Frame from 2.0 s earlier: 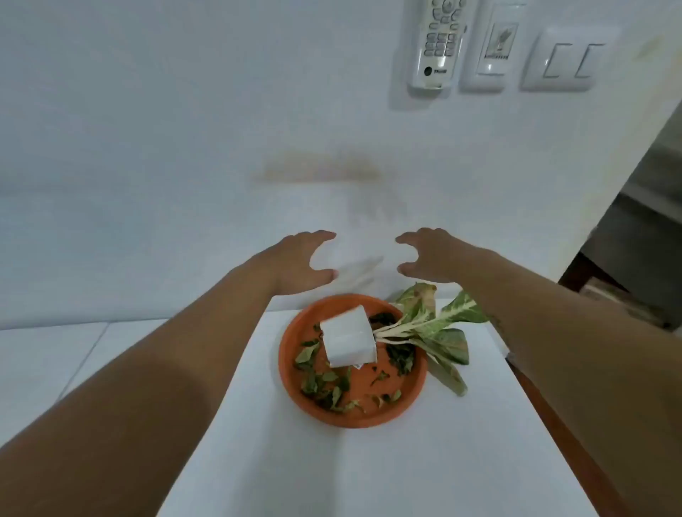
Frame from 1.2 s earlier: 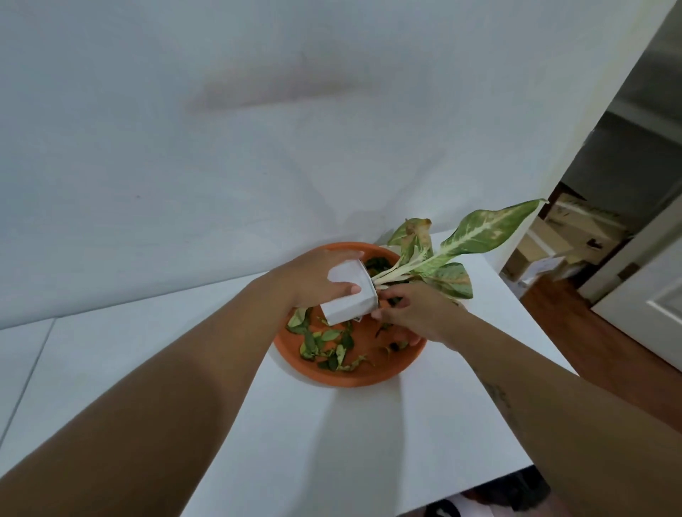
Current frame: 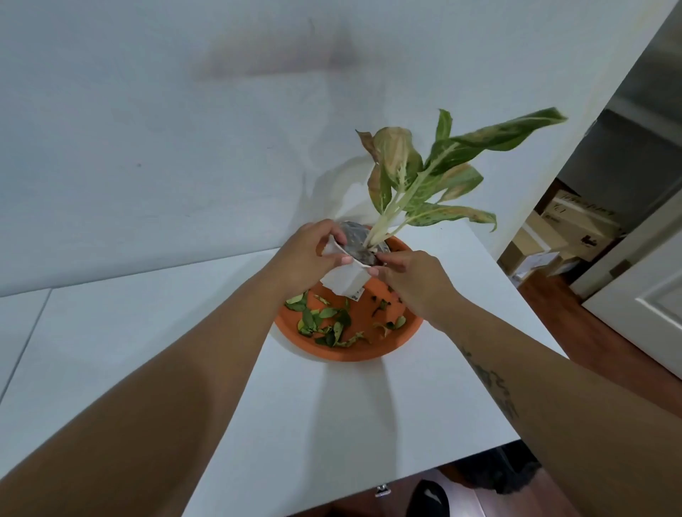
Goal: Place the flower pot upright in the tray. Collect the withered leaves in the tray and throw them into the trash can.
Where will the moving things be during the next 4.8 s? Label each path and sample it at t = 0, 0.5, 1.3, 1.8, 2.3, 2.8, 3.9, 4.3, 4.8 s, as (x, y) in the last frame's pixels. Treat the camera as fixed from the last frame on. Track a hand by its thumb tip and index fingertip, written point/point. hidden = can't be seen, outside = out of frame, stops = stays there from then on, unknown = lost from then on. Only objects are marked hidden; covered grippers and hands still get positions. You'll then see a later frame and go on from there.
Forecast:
white flower pot with leafy plant: (353, 259) (345, 268) (337, 269) stops
first bunch of withered leaves: (327, 323) (327, 323) (327, 323) (350, 318) (357, 318) (357, 322) (360, 300) (358, 307) (376, 304)
left hand: (353, 257)/(347, 244) (337, 279)/(329, 266) (370, 328)/(311, 281) (352, 331)/(343, 310) (351, 327)/(339, 309) (352, 333)/(343, 308) (333, 299)/(338, 294) (328, 300)/(331, 294) (350, 302)/(352, 294)
right hand: (371, 264)/(373, 252) (368, 277)/(364, 251) (381, 303)/(379, 252) (379, 327)/(365, 298) (384, 330)/(365, 310) (378, 334)/(356, 312) (381, 285)/(375, 285) (388, 291)/(390, 289) (404, 291)/(402, 286)

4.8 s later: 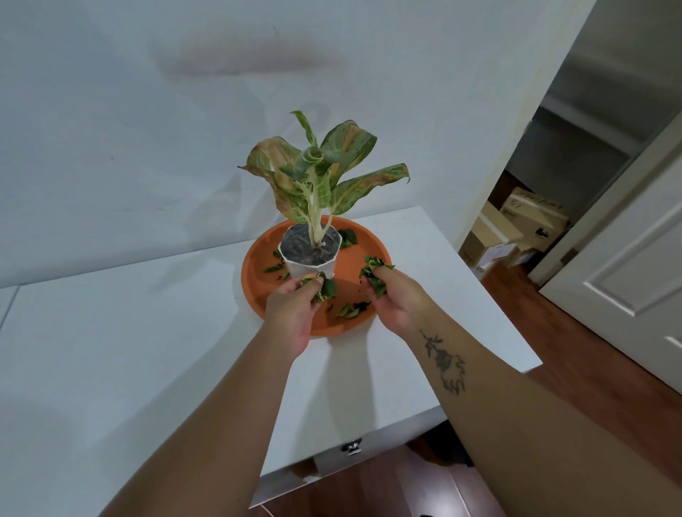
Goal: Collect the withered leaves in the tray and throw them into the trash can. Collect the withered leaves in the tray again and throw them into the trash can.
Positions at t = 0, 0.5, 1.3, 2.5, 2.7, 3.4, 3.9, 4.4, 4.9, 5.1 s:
first bunch of withered leaves: (345, 282) (434, 285) (585, 304) (489, 390) (479, 404) (479, 404) (479, 404) hidden hidden hidden
left hand: (322, 281)/(323, 274) (408, 283)/(409, 279) (564, 294)/(562, 291) (480, 382)/(484, 380) (478, 383)/(471, 383) (564, 300)/(570, 300) (493, 266)/(495, 266) (334, 286)/(335, 286) (344, 264)/(301, 244) (343, 267)/(307, 246)
right hand: (369, 269)/(368, 266) (450, 274)/(444, 268) (593, 300)/(596, 298) (496, 385)/(492, 383) (492, 392)/(490, 391) (582, 303)/(587, 301) (527, 257)/(531, 257) (391, 270)/(385, 270) (373, 264)/(360, 254) (364, 260)/(352, 246)

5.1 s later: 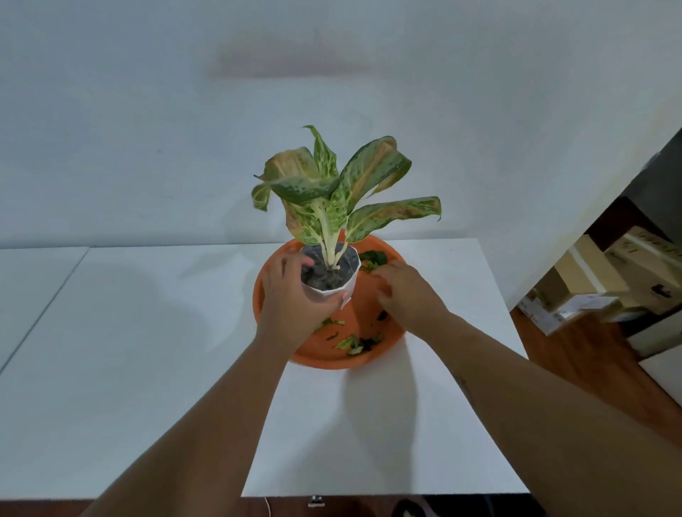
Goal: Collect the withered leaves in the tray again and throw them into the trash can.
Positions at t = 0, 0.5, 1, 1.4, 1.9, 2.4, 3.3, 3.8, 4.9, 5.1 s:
white flower pot with leafy plant: (329, 276) (328, 276) (325, 277) (318, 267) (318, 250) (309, 238) (322, 247) (343, 275) (338, 270) (338, 270)
second bunch of withered leaves: (357, 344) (357, 344) (357, 344) (357, 344) (357, 344) (357, 344) (317, 342) (322, 346) (332, 331) (334, 327)
left hand: (346, 297)/(315, 266) (350, 292)/(322, 261) (343, 295)/(320, 260) (327, 287)/(307, 250) (319, 269)/(302, 232) (314, 256)/(293, 220) (329, 267)/(308, 231) (351, 298)/(332, 258) (320, 334)/(324, 324) (321, 334)/(324, 313)
right hand: (381, 291)/(372, 272) (363, 267)/(347, 254) (373, 296)/(366, 288) (347, 299)/(350, 275) (316, 310)/(320, 286) (303, 314)/(303, 285) (336, 340)/(324, 324) (331, 370)/(342, 337) (350, 332)/(339, 323) (347, 337)/(341, 313)

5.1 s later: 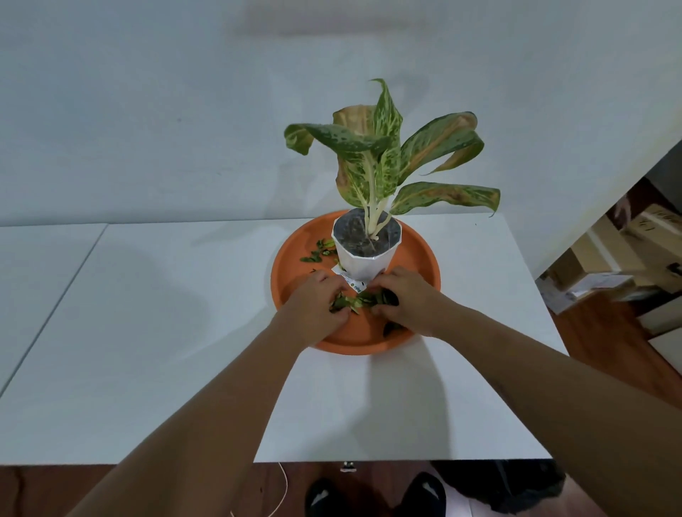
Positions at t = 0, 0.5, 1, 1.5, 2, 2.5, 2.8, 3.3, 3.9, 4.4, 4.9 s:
second bunch of withered leaves: (362, 302) (364, 312) (360, 312) (362, 300) (386, 285) (519, 315) (618, 355) (665, 395) (560, 433) (511, 451) (511, 451)
left hand: (348, 308)/(350, 288) (344, 315)/(348, 307) (346, 322)/(345, 310) (339, 297)/(349, 294) (371, 282)/(370, 270) (504, 314)/(504, 306) (626, 361)/(609, 345) outside/(681, 395) (569, 435)/(559, 426) (526, 437)/(525, 434) (578, 422)/(583, 424)
right hand: (374, 312)/(367, 289) (385, 320)/(377, 307) (383, 326)/(371, 294) (384, 303)/(374, 299) (406, 287)/(402, 281) (555, 322)/(552, 317) outside/(660, 359) outside (607, 441)/(608, 440) (559, 460)/(554, 454) (597, 445)/(591, 436)

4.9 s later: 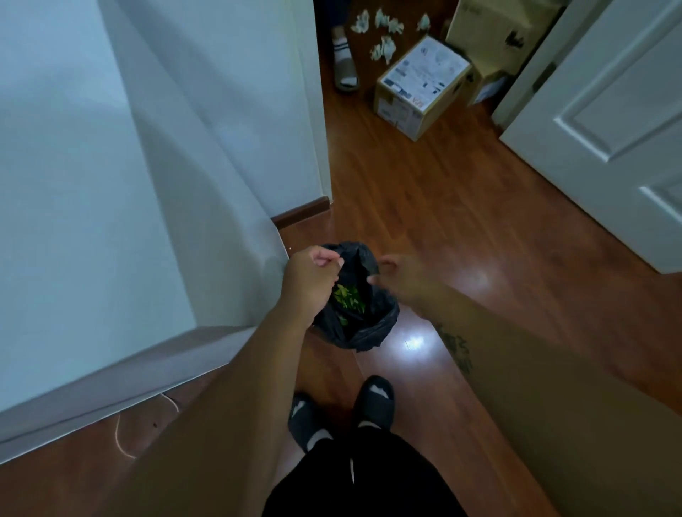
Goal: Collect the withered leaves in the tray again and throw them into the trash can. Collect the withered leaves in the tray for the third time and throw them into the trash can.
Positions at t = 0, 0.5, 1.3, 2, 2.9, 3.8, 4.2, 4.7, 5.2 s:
left hand: (339, 259)/(342, 259) (293, 189)/(304, 194) outside outside outside outside outside outside outside
right hand: (367, 274)/(370, 265) (376, 191)/(374, 202) outside outside outside outside outside outside outside

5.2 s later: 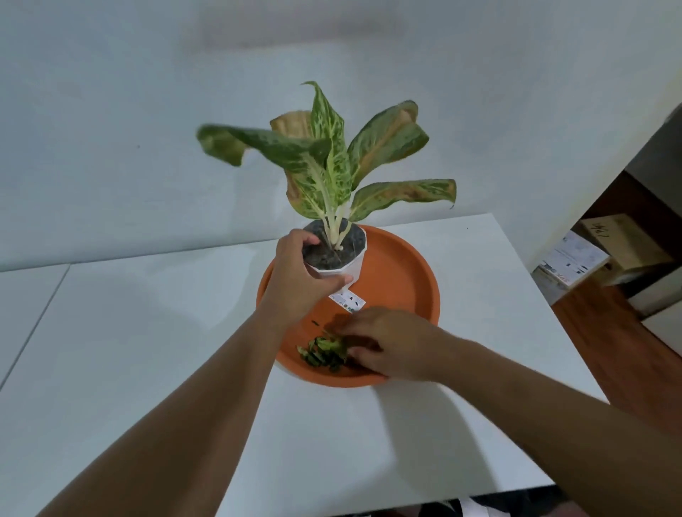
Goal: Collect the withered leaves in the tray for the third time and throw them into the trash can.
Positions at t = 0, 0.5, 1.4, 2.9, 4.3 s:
third bunch of withered leaves: (326, 352) (336, 356) (342, 350) (350, 313) outside
left hand: (351, 280)/(319, 242) (347, 357)/(330, 303) (324, 351)/(332, 340) (330, 315)/(335, 306) outside
right hand: (351, 347)/(333, 329) (361, 367)/(352, 317) (360, 342)/(355, 341) (367, 306)/(365, 308) outside

